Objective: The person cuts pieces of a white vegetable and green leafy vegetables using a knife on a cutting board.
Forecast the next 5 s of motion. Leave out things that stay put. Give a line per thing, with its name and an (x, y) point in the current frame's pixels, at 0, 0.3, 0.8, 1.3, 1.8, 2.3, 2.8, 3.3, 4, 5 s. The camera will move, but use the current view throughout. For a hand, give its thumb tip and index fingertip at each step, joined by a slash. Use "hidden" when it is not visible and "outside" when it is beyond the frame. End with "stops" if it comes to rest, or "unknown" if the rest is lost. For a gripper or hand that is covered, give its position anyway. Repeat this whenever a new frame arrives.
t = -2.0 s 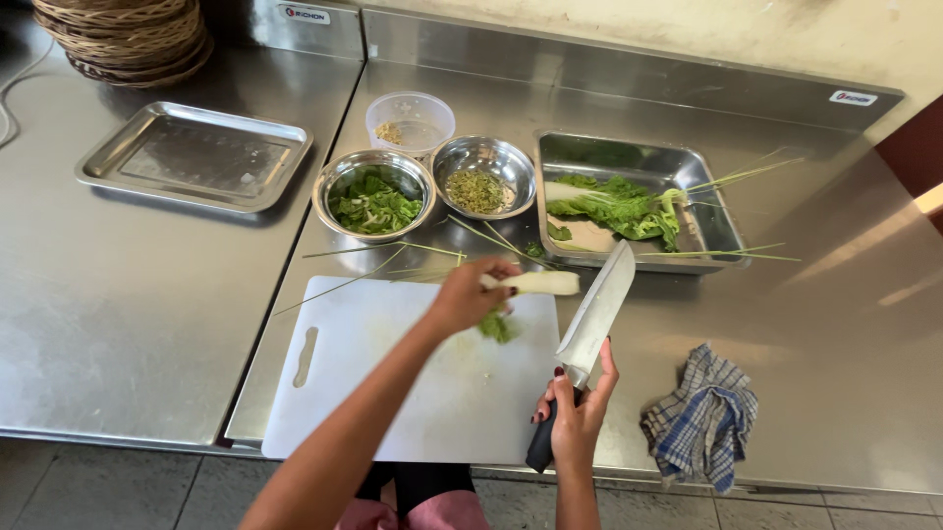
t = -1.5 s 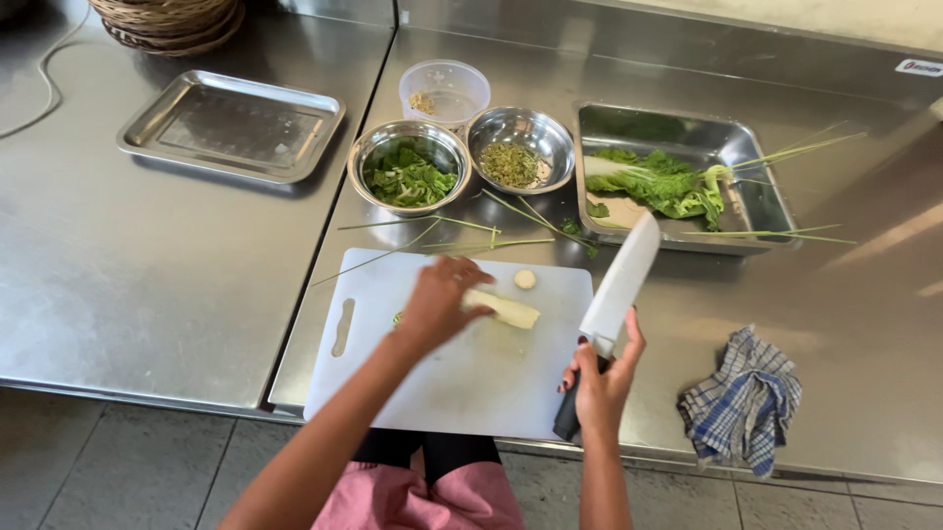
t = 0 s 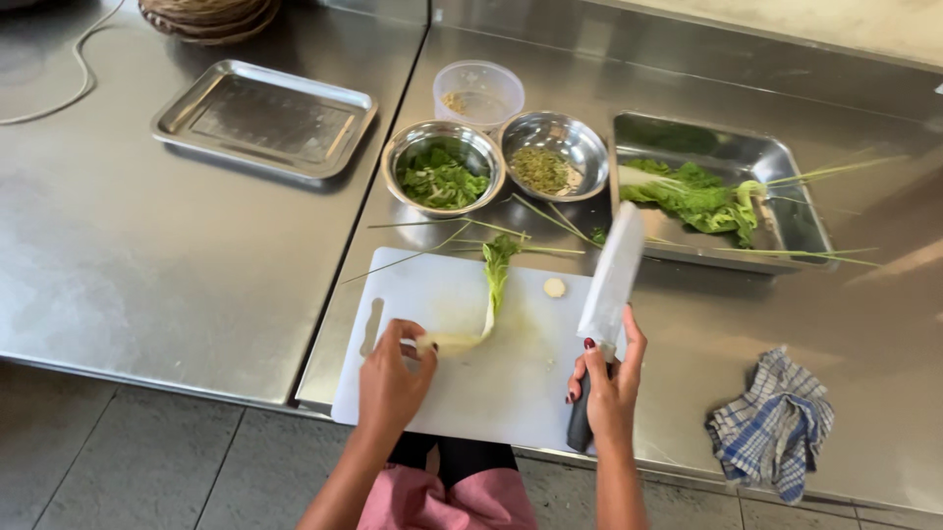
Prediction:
kitchen knife with black handle: (603, 319) (523, 338) (496, 342) (487, 330) (484, 336) (575, 329) (646, 317) (673, 322) (606, 313) (543, 361)
white bok choy stalk: (474, 333) (455, 319) (453, 319) (444, 320) (443, 319) (431, 334) (424, 335) (424, 335) (503, 327) (517, 315)
green leafy bok choy top: hidden hidden hidden hidden hidden (509, 290) (536, 255) (605, 291) stops
left hand: (430, 351)/(416, 335) (407, 332)/(393, 308) (460, 361)/(454, 325) (461, 360)/(454, 324) (452, 359)/(450, 322) (461, 362)/(467, 333) (522, 255)/(515, 258) (551, 311)/(551, 296) (494, 313)/(484, 303) (510, 345)/(507, 303)
right hand: (590, 348)/(623, 311) (541, 380)/(535, 334) (511, 389)/(506, 335) (504, 377)/(503, 329) (500, 400)/(503, 351) (578, 354)/(589, 317) (639, 338)/(661, 315) (661, 342)/(693, 327) (603, 336)/(625, 311) (528, 385)/(553, 343)

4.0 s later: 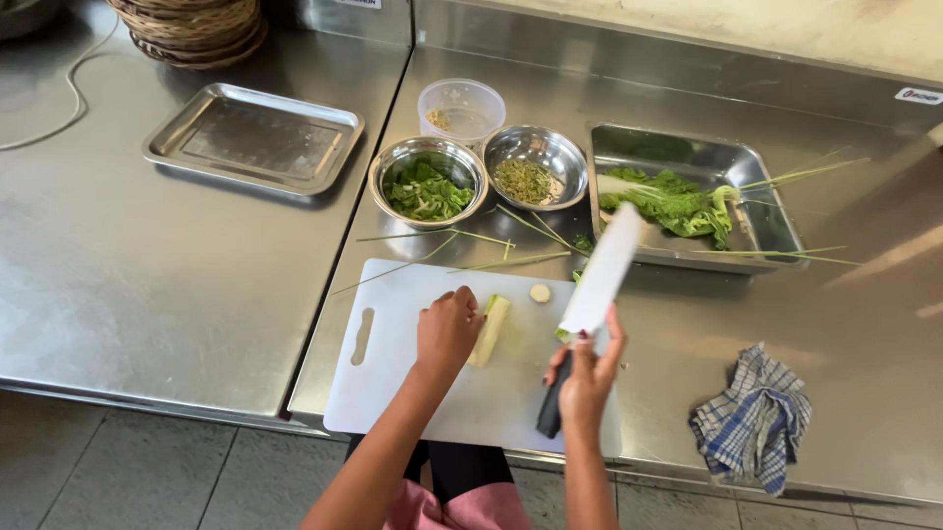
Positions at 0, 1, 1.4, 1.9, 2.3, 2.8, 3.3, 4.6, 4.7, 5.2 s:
kitchen knife with black handle: (588, 312) (527, 361) (517, 360) (511, 361) (514, 353) (513, 349) (508, 326) (548, 316) stops
white bok choy stalk: (489, 330) (503, 318) stops
left hand: (480, 317)/(471, 307) (497, 348)/(493, 306) (482, 345)/(493, 308) (487, 344)/(491, 309) (488, 342)/(492, 306) (486, 342)/(491, 306) (485, 340)/(491, 306) (500, 324)/(478, 283) (496, 323)/(475, 284) (478, 336)/(477, 296)
right hand: (585, 335)/(606, 309) (514, 384)/(537, 343) (516, 392)/(528, 346) (514, 390)/(525, 341) (514, 393)/(528, 351) (510, 395)/(527, 349) (504, 367)/(523, 323) (552, 326)/(558, 299) (552, 329)/(559, 299) (529, 336)/(555, 299)

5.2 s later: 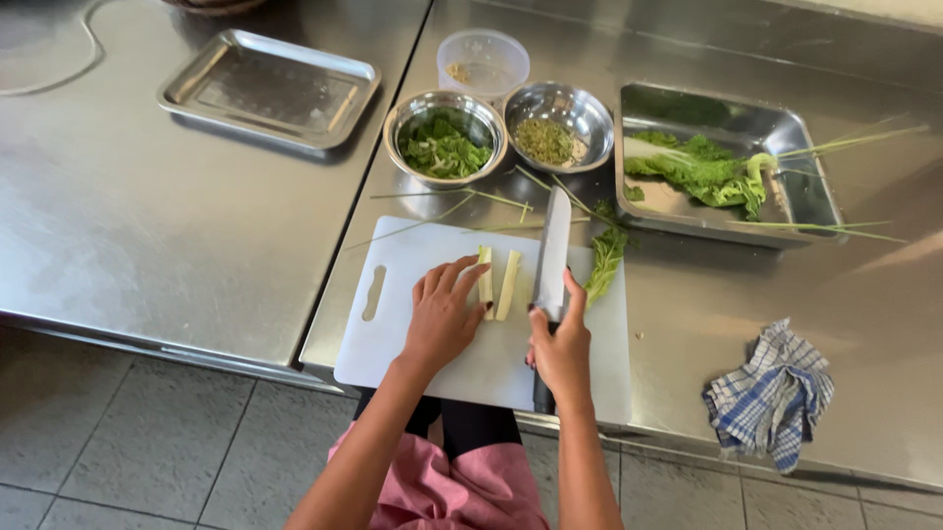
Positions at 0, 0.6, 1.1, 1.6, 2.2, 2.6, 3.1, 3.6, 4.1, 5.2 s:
kitchen knife with black handle: (550, 294) (543, 287) (547, 298) (550, 303) (552, 303) (551, 300) (514, 312) (511, 280) (521, 303) (515, 320)
white bok choy stalk: (508, 284) (508, 284) (508, 284) (508, 284) (499, 286) (498, 281) (495, 285) (500, 284) (502, 284) (498, 303)
white bok choy stem half: (485, 280) (476, 277) (471, 278) (449, 272) (406, 262) stops
left hand: (482, 309)/(483, 268) (483, 321)/(481, 308) (474, 325)/(465, 309) (449, 298)/(441, 281) (487, 311)/(489, 277) (474, 327)/(493, 294) (467, 329)/(489, 290) (474, 323)/(491, 288) (473, 322)/(491, 290) (475, 331)/(487, 291)
right hand: (535, 311)/(563, 273) (530, 309)/(559, 269) (536, 317)/(563, 276) (539, 322)/(563, 280) (539, 322)/(568, 280) (549, 313)/(563, 276) (516, 335)/(522, 296) (503, 328)/(521, 277) (520, 340)/(537, 295) (525, 359)/(534, 304)

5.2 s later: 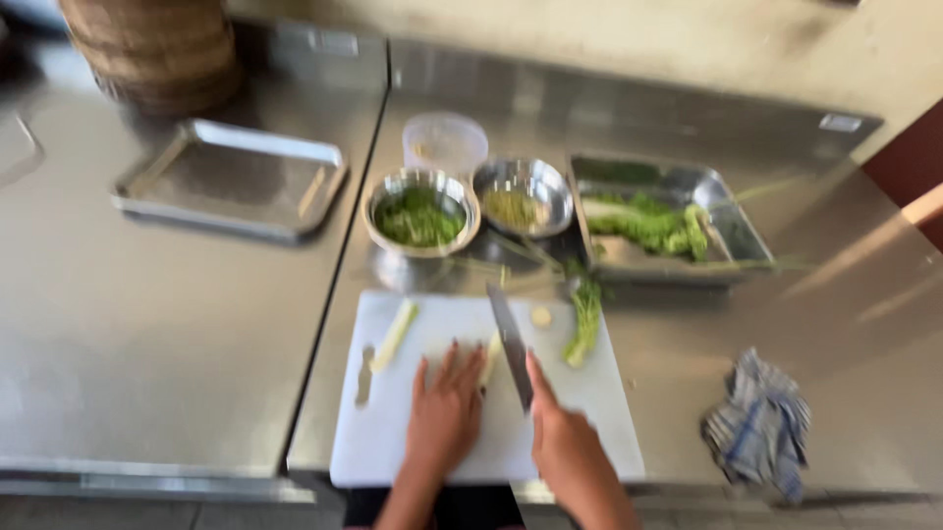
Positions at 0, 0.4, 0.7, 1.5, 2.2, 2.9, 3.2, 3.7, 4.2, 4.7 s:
kitchen knife with black handle: (517, 368) (498, 344) (501, 340) (524, 358) (520, 364) (502, 317) (513, 348) (517, 351) (506, 336) (522, 358)
white bok choy stalk: (491, 356) (494, 347) (496, 343) (498, 339) (494, 345) (496, 337) (495, 342) stops
left hand: (474, 387)/(481, 345) (476, 384)/(484, 350) (478, 382)/(485, 351) (486, 372)/(491, 337) (477, 375)/(477, 336) (479, 378)/(488, 334) (478, 377)/(487, 337) (479, 377)/(482, 333) (477, 379)/(481, 345) (486, 390)/(481, 347)
right hand: (534, 406)/(534, 350) (505, 433)/(509, 369) (508, 416)/(513, 353) (543, 398)/(543, 346) (539, 409)/(536, 353) (507, 385)/(519, 330) (524, 387)/(532, 341) (525, 389)/(535, 345) (516, 403)/(523, 340) (538, 394)/(543, 348)

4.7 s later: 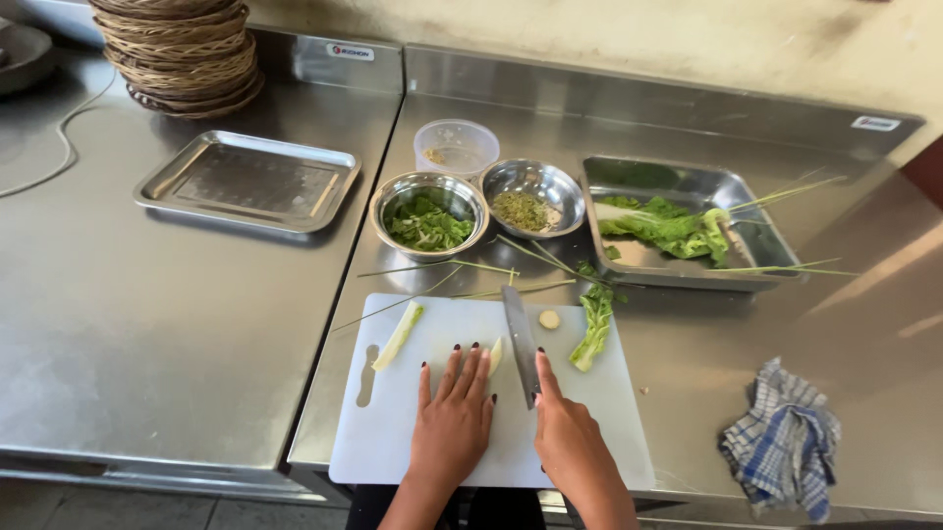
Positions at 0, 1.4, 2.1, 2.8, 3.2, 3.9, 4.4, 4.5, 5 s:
kitchen knife with black handle: (525, 368) (514, 348) (502, 329) (507, 352) (500, 347) (504, 359) (492, 335) (492, 334) (539, 384)
right hand: (540, 406)/(546, 358) (525, 397)/(534, 346) (517, 385)/(522, 328) (517, 392)/(525, 344) (521, 419)/(522, 362) (521, 417)/(521, 356) (516, 403)/(515, 339) (512, 394)/(513, 335) (567, 433)/(552, 374)

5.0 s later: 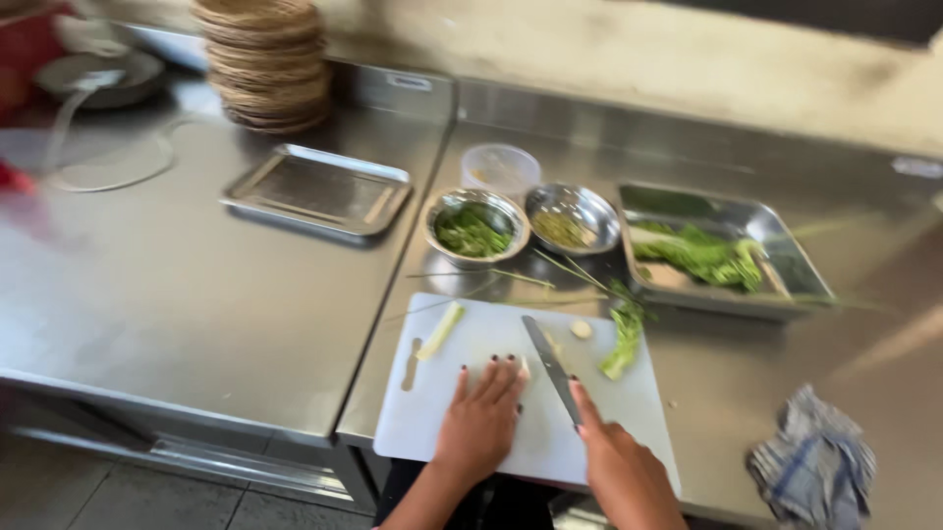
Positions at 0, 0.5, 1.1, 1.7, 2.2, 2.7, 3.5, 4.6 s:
kitchen knife with black handle: (561, 386) (593, 375) (592, 386) (572, 381) (598, 383) (596, 399) (554, 417) (548, 405)
white bok choy stalk: (523, 370) (559, 356) (548, 359) (548, 359) (548, 359) (549, 350) (541, 346) (518, 343)
left hand: (507, 409)/(513, 366) (554, 406)/(547, 351) (530, 349)/(532, 323) (516, 357)/(517, 313) (519, 352)/(524, 331) (523, 361)/(534, 336) (539, 381)/(525, 338) (479, 274)/(474, 236)
right hand: (586, 433)/(574, 378) (609, 418)/(610, 371) (604, 405)/(597, 358) (587, 396)/(577, 350) (594, 403)/(603, 354) (604, 425)/(611, 380) (557, 441)/(577, 395) (555, 422)/(556, 386)

